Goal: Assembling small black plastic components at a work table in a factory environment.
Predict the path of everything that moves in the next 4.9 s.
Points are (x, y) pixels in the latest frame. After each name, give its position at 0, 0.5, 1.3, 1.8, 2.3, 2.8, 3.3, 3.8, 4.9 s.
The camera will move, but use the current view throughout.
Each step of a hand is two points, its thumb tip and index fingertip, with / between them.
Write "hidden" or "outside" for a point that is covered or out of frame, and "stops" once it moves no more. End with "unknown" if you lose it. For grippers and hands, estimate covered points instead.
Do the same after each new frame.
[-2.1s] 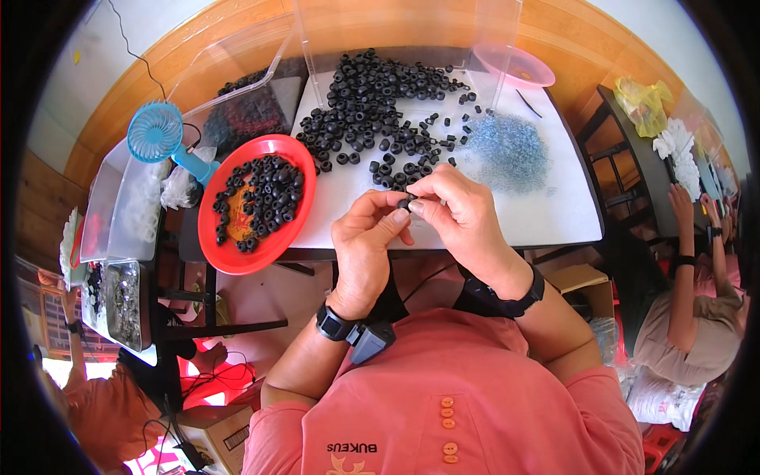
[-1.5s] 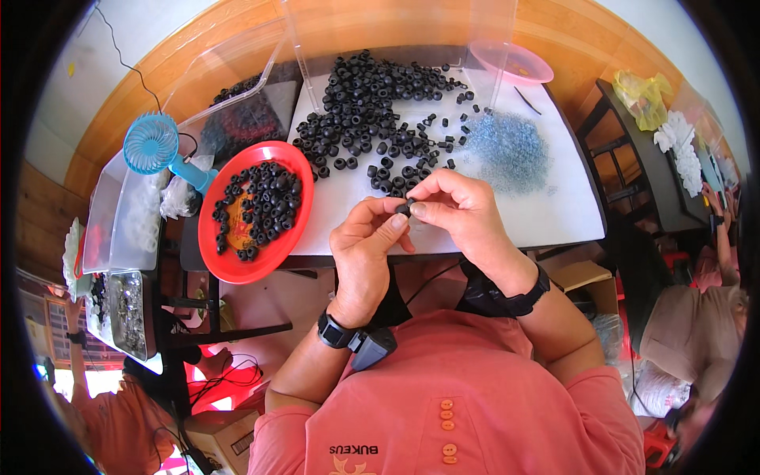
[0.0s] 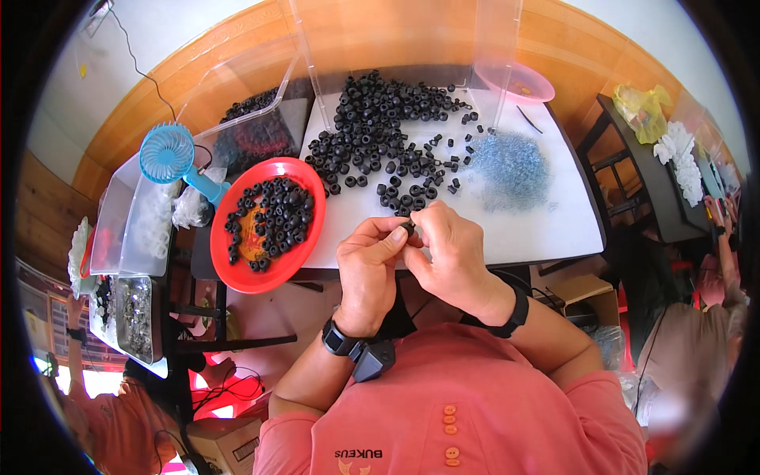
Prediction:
left hand: (398, 227)/(405, 220) (416, 236)/(423, 237) (349, 234)/(353, 235) (419, 232)/(420, 226) (475, 216)/(480, 212) (463, 219)/(466, 214) (461, 230)/(464, 236) (379, 207)/(378, 204) (369, 230)/(373, 224)
right hand: (410, 243)/(420, 232) (422, 242)/(430, 227) (437, 249)/(451, 225) (514, 221)/(522, 221) (520, 221)/(527, 222) (518, 229)/(526, 229) (475, 248)/(486, 238) (465, 232)/(471, 225) (463, 239)/(470, 234)

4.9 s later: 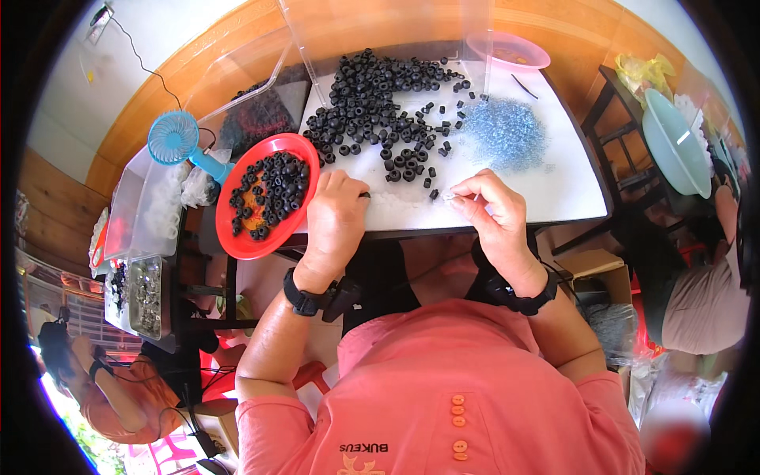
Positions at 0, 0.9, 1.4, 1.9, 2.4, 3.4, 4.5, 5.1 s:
small black plastic cap: (365, 195) (404, 205) (379, 200) (380, 198) (390, 191) (389, 192) (402, 195) (409, 202)
left hand: (364, 197)/(367, 190) (394, 209)/(409, 202) (362, 200)/(379, 190) (368, 202)/(386, 191) (382, 192)/(394, 182) (381, 194)/(391, 184) (399, 198)/(402, 191) (409, 205)/(409, 198)
right hand: (455, 199)/(461, 194) (410, 233)/(411, 209) (453, 184)/(449, 182) (438, 207)/(440, 203) (441, 212)/(443, 207) (443, 208)/(438, 204) (410, 188)/(414, 185) (420, 195)/(425, 193)

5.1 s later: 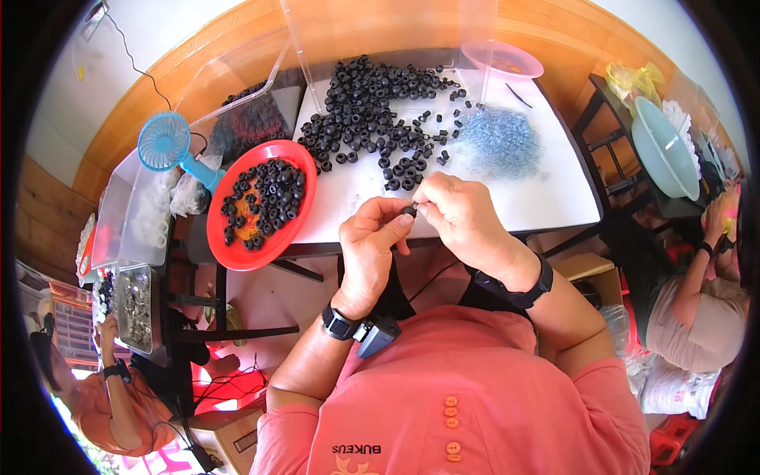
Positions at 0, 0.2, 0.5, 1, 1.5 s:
small black plastic cap: (408, 211) (412, 214) (408, 214) (417, 224) (436, 246)
left hand: (408, 215)/(409, 207) (412, 220)/(412, 210) (404, 217)/(406, 208) (405, 218)/(411, 212) (425, 243)/(430, 248)
right hand: (420, 205)/(425, 203) (422, 205)/(426, 205) (421, 215)/(426, 210) (419, 232)/(427, 223) (426, 251)/(445, 243)

